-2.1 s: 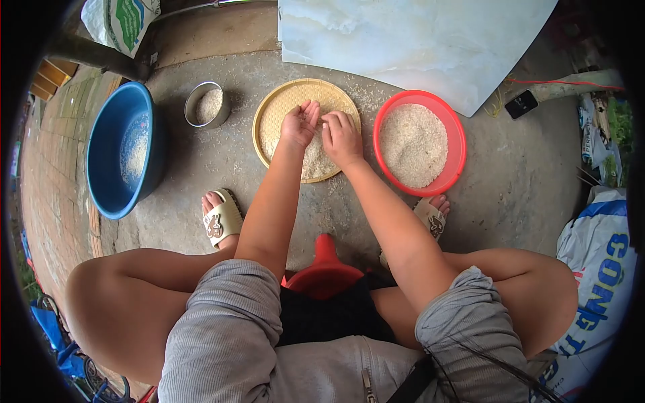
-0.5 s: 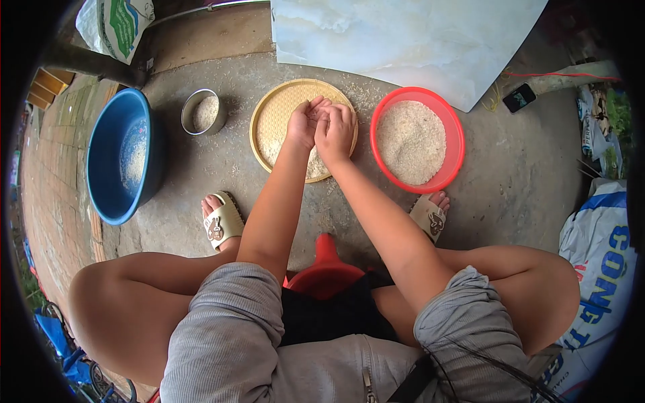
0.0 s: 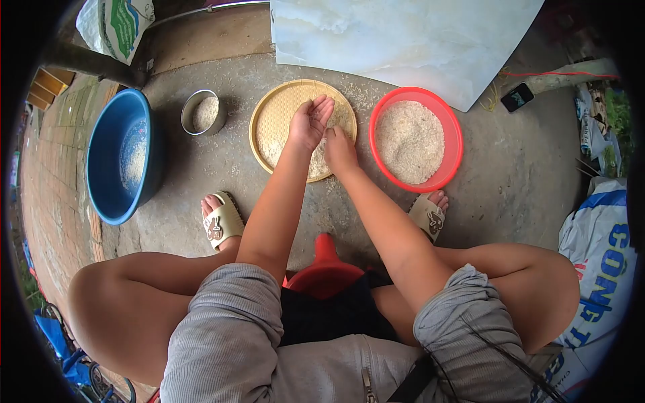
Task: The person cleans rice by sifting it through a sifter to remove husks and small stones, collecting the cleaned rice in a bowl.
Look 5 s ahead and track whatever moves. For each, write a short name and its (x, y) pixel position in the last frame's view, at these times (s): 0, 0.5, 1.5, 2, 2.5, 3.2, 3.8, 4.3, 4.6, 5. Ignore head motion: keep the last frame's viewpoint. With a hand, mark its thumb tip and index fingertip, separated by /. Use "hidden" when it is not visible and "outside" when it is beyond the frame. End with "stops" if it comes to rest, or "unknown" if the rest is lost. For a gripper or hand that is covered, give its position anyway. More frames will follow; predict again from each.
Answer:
small handful of rice grains and husks: (315, 118) (312, 117) (306, 114) (305, 121) (303, 116) (305, 115) (296, 116) (288, 117) (284, 118) (198, 111)
left hand: (308, 101)/(323, 97) (302, 102)/(318, 97) (297, 103)/(312, 98) (297, 110)/(310, 105) (296, 105)/(310, 100) (298, 102)/(312, 97) (339, 97)/(335, 95) (296, 110)/(310, 103) (274, 107)/(283, 102) (188, 107)/(192, 99)
right hand: (329, 142)/(328, 137) (312, 116)/(311, 108) (324, 122)/(321, 112) (327, 126)/(325, 124) (332, 134)/(334, 126) (313, 109)/(315, 104) (343, 105)/(334, 100) (296, 121)/(299, 114) (321, 134)/(323, 117) (325, 137)/(329, 119)

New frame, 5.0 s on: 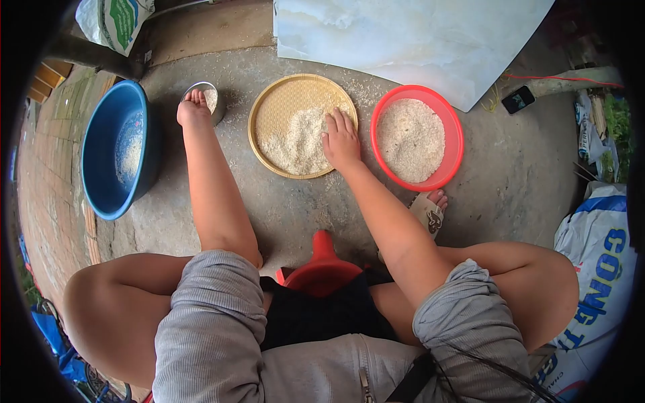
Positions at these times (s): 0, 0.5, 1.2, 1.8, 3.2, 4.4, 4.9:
small handful of rice grains and husks: hidden hidden hidden (300, 122) (286, 118) (311, 104) hidden
left hand: (186, 100)/(190, 92) (205, 90)/(201, 90) (315, 108)/(328, 108) (294, 107)/(307, 104) (278, 104)/(288, 100) (298, 92)/(313, 89) (320, 71)/(335, 70)
right hand: (326, 133)/(330, 115) (326, 133)/(328, 117) (324, 115)/(321, 108) (336, 124)/(335, 119) (323, 124)/(322, 122) (308, 104)/(308, 99) (351, 77)/(340, 74)

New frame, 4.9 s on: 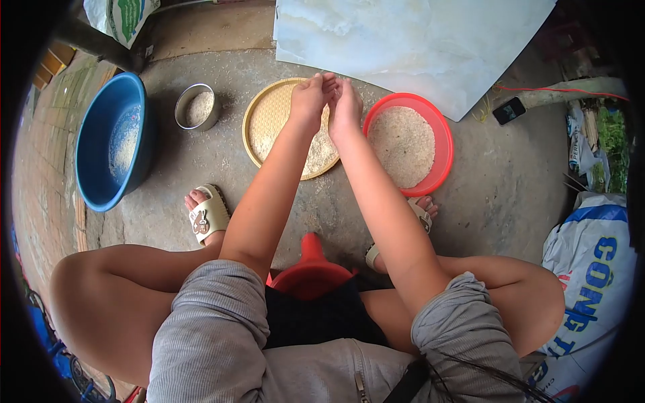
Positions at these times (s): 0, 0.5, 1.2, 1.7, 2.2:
left hand: (317, 75)/(331, 75) (364, 89)/(347, 75) (364, 88)/(347, 73) (286, 83)/(302, 70) (295, 94)/(311, 86)
right hand: (346, 82)/(336, 79) (352, 84)/(331, 73) (357, 79)/(334, 68) (291, 87)/(286, 79) (294, 101)/(288, 91)

